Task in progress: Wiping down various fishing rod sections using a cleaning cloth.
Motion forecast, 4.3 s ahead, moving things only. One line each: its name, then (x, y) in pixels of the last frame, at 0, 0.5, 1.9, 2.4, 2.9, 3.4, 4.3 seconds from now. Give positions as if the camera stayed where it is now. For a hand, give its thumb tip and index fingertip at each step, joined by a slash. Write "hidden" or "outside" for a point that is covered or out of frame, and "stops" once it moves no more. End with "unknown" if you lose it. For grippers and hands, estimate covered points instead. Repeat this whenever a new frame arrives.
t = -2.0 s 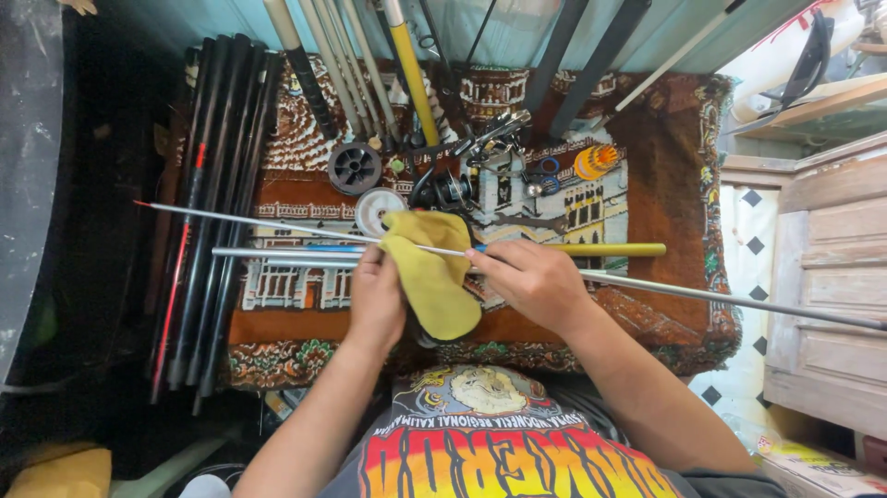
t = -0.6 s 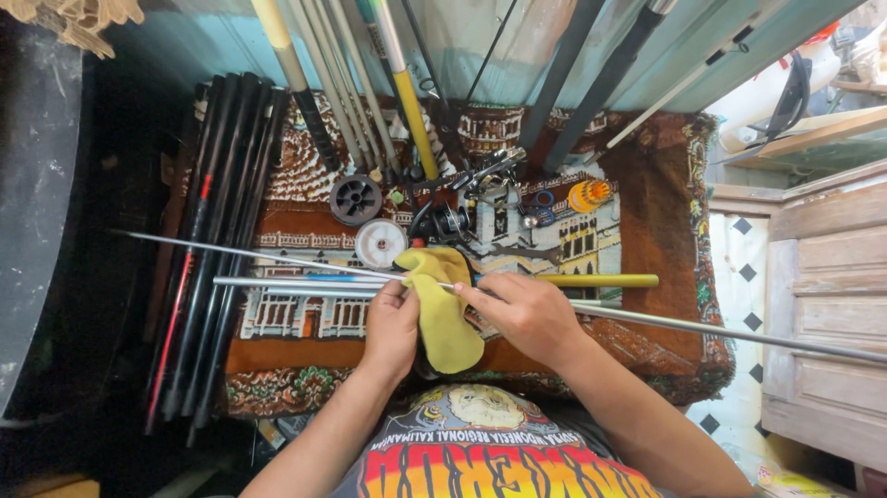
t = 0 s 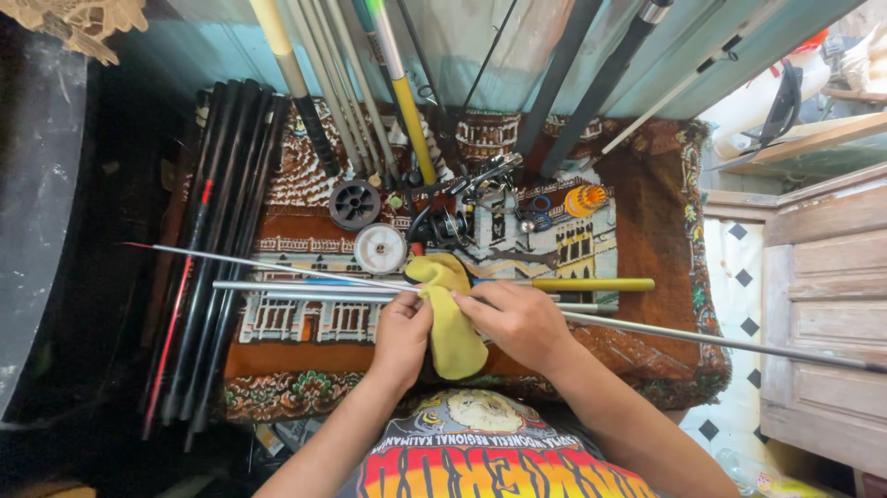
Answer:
yellow cleaning cloth: (448, 315) (436, 311) (425, 304) (447, 310) (444, 310) (457, 316) (453, 323)
silver telescopic rod section with red tip: (510, 306) (518, 302) (599, 317) (641, 323) (626, 315) (640, 323) (644, 319)
left hand: (436, 292)/(438, 294) (414, 279)/(418, 281) (395, 276)/(400, 274) (436, 288)/(443, 287) (430, 316)/(363, 265) (450, 318)/(435, 268) (441, 295)/(449, 283)
right hand: (468, 310)/(457, 298) (482, 304)/(465, 293) (475, 301)/(460, 290) (463, 301)/(451, 293) (478, 291)/(464, 279) (469, 293)/(454, 282) (452, 295)/(444, 290)

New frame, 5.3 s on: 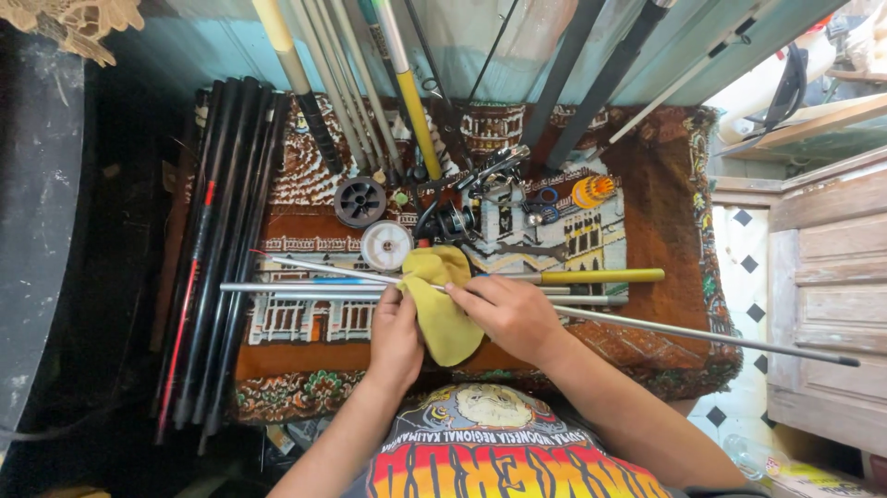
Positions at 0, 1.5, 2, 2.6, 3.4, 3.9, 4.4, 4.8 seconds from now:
yellow cleaning cloth: (441, 303) (444, 303) (450, 305) (456, 311) (458, 309) (459, 307) stops
silver telescopic rod section with red tip: (561, 310) (485, 295) (472, 293) (473, 302) (503, 299) (541, 300) (557, 302) (574, 301)
left hand: (411, 281)/(419, 277) (418, 280)/(419, 278) (434, 289)/(434, 281) (444, 299)/(443, 285) (451, 292)/(451, 288) (451, 286)/(455, 297) (440, 289)/(442, 294) (442, 285)/(448, 289)
right hand: (462, 299)/(449, 288) (480, 301)/(467, 289) (477, 302)/(465, 294) (478, 307)/(465, 295) (475, 302)/(463, 292) (476, 296)/(466, 287) (474, 293)/(463, 288) (474, 290)/(462, 281)

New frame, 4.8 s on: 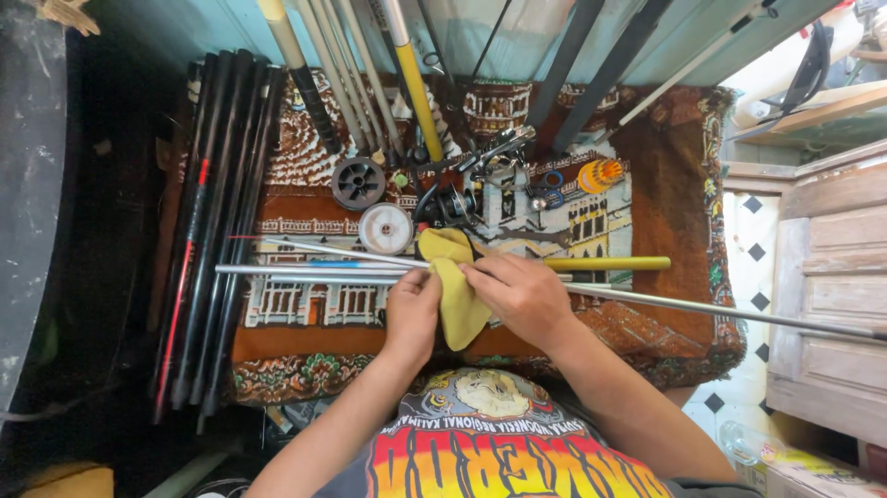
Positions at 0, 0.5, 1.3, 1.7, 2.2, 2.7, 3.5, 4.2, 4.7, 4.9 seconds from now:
yellow cleaning cloth: (453, 286) (453, 286) (460, 291) (466, 292) (465, 293) (462, 293) (457, 292) (451, 285) (448, 284) (427, 276)
silver telescopic rod section with red tip: (575, 288) (608, 298) (647, 307) (652, 305) (655, 303) (658, 301) (653, 289) (550, 281) (472, 278) (452, 264)
left hand: (441, 269)/(447, 274) (440, 267)/(444, 272) (449, 278)/(451, 276) (458, 286)/(462, 272) (461, 302)/(437, 256) (457, 298)/(440, 258) (457, 285)/(456, 263) (428, 269)/(430, 258) (424, 269)/(425, 259) (384, 261)/(387, 253)
right hand: (472, 275)/(460, 266) (485, 284)/(477, 275) (478, 287)/(467, 279) (480, 286)/(470, 276) (485, 274)/(471, 263) (482, 274)/(469, 263) (463, 280)/(466, 279) (475, 281)/(465, 268) (478, 284)/(472, 270) (514, 271)/(511, 257)

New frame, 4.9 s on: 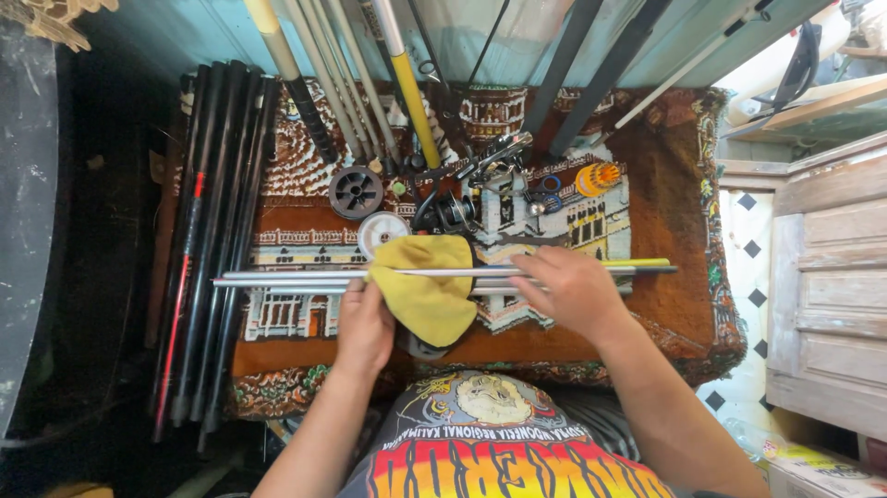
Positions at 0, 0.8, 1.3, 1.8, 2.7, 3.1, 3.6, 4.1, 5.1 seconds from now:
yellow cleaning cloth: (425, 285) (435, 283) (461, 290) (478, 290) (467, 289) (444, 280) stops
silver telescopic rod section with red tip: (450, 273) (386, 272) (323, 267) (304, 276) (326, 282) (355, 275) (408, 277) (471, 278) (578, 290)
left hand: (381, 271)/(384, 262) (401, 268)/(405, 256) (452, 291)/(447, 272) (484, 308)/(481, 282) (466, 295)/(458, 272) (424, 279)/(416, 262) (429, 279)/(421, 260) (424, 275)/(419, 259) (418, 274)/(414, 259)
right hand: (513, 278)/(510, 264) (533, 277)/(536, 275) (496, 287)/(497, 287) (505, 289)/(501, 313) (539, 277)/(528, 307) (576, 265)/(582, 249) (508, 280)/(511, 277) (506, 283)/(504, 278) (488, 288)/(474, 272)

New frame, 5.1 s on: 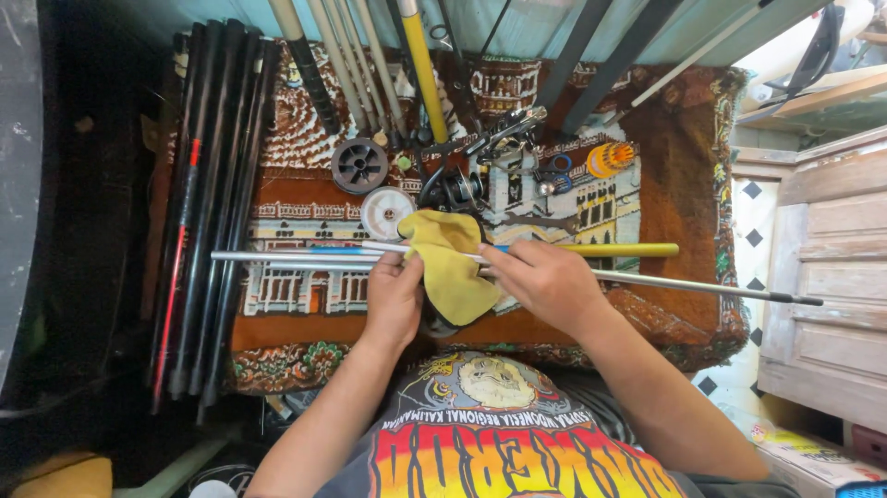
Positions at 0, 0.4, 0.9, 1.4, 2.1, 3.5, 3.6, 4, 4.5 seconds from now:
yellow cleaning cloth: (450, 264) (450, 270) (450, 270) (450, 265) (443, 257) (462, 262) (470, 257) (502, 262) (465, 255)
silver telescopic rod section with red tip: (589, 273) (624, 290) (622, 288) (510, 268) (399, 253) (369, 254) (357, 256) (309, 268) (398, 253)
left hand: (424, 251)/(420, 236) (436, 261)/(434, 249) (443, 262)/(443, 254) (441, 256)/(441, 250) (415, 250)/(414, 239) (454, 265)/(450, 247) (467, 269)/(460, 246) (513, 282)/(507, 255) (455, 256)/(448, 241)
right hand: (496, 268)/(483, 251) (491, 276)/(477, 259) (482, 276)/(465, 261) (482, 272)/(478, 255) (517, 265)/(520, 254) (555, 247)/(540, 244) (553, 241)/(543, 235) (536, 250)/(527, 242) (619, 232)/(603, 221)

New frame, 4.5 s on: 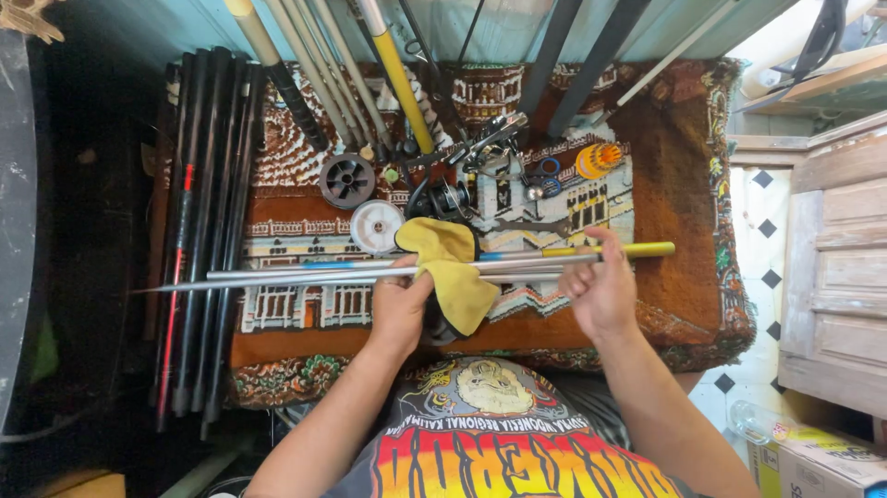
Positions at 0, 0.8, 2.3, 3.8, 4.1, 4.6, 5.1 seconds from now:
yellow cleaning cloth: (449, 271) (462, 274) (446, 304) (446, 284) (460, 297) (443, 289) (451, 293)
silver telescopic rod section with red tip: (381, 273) (521, 270) (645, 289) (560, 282) (619, 306) (614, 325) (617, 330)
left hand: (439, 272)/(432, 257) (460, 281)/(452, 261) (433, 335)/(428, 322) (418, 275)/(419, 269) (438, 285)/(439, 272) (422, 285)/(418, 245) (424, 287)/(429, 257)
right hand: (603, 241)/(586, 231) (524, 264)/(513, 255) (596, 275)/(583, 268) (518, 321)/(523, 334) (459, 296)/(427, 274) (467, 291)/(426, 273) (468, 294)/(424, 276)

